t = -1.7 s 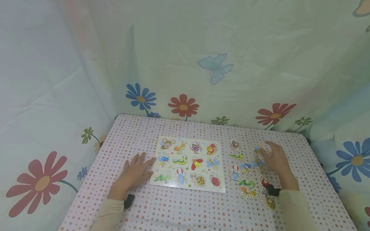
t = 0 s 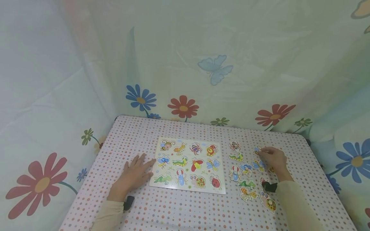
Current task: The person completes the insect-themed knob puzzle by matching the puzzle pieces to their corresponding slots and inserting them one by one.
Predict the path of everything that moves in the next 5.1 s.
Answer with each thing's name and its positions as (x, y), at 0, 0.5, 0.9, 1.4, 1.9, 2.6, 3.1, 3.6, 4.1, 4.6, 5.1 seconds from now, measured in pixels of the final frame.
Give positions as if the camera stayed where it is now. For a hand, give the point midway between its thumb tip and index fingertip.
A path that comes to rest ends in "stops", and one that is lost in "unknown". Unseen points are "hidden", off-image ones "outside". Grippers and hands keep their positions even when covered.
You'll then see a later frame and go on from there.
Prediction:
striped bee puzzle piece: (258, 151) (258, 151) (255, 152) (242, 148) (224, 146) (193, 145) (172, 144) (164, 145) stops
right hand: (270, 152) (270, 152) (268, 150) (253, 147) (234, 145) (203, 144) (181, 143) (173, 145) (173, 146) (173, 145) (182, 142)

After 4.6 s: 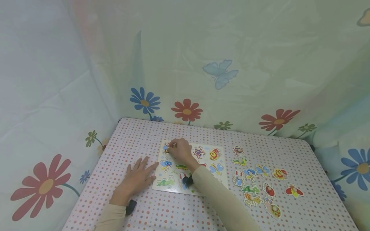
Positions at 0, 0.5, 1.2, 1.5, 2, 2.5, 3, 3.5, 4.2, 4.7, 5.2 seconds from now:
orange ant puzzle piece: (253, 200) (253, 200) (253, 200) (253, 200) (253, 200) (253, 200) (251, 198) (250, 198) (244, 192) (223, 174) (200, 155)
right hand: (176, 148) (186, 145) (211, 150) (227, 154) (252, 171) (259, 191) (258, 196) (259, 198) (252, 191) (232, 174) (209, 155)

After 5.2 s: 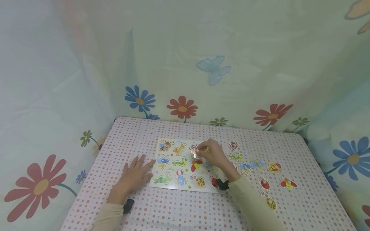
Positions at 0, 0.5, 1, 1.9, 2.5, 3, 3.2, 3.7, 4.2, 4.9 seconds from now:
orange ant puzzle piece: (196, 151) (180, 149) stops
right hand: (205, 152) (190, 147) (186, 149) (186, 149) (197, 149) (218, 153) (227, 153) (245, 144) (245, 143) (243, 146)

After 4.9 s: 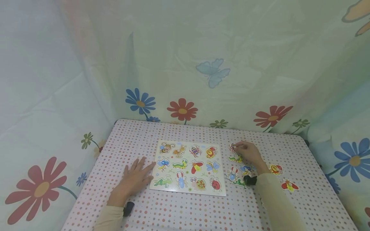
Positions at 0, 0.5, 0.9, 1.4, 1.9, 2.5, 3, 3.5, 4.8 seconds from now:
purple spider puzzle piece: (234, 148) (232, 148) (226, 147) (212, 147) (197, 150) stops
right hand: (243, 147) (242, 147) (235, 146) (221, 146) (206, 148) (203, 151) (203, 151) (207, 146) (265, 159)

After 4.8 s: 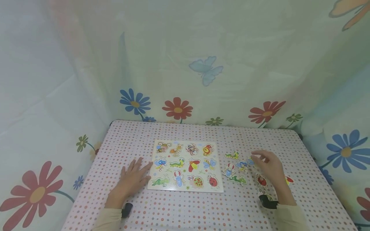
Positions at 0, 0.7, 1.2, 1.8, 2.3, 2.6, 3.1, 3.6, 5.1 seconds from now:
red and yellow bug puzzle piece: (271, 164) (271, 164) (270, 164) (270, 164) (267, 161) (257, 156) (236, 149) (218, 147) (207, 150)
right hand: (260, 154) (283, 159) (283, 163) (283, 164) (279, 160) (269, 155) (246, 148) (228, 145) (216, 149)

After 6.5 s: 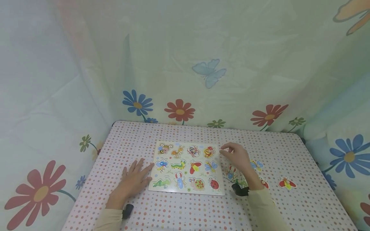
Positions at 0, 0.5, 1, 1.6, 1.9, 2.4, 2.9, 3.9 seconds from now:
blue fly puzzle piece: (244, 168) (244, 168) (244, 168) (243, 168) (243, 168) (243, 168) (241, 167) (215, 161)
right hand: (229, 150) (248, 153) (256, 162) (253, 168) (253, 169) (253, 170) (253, 168) (225, 163)

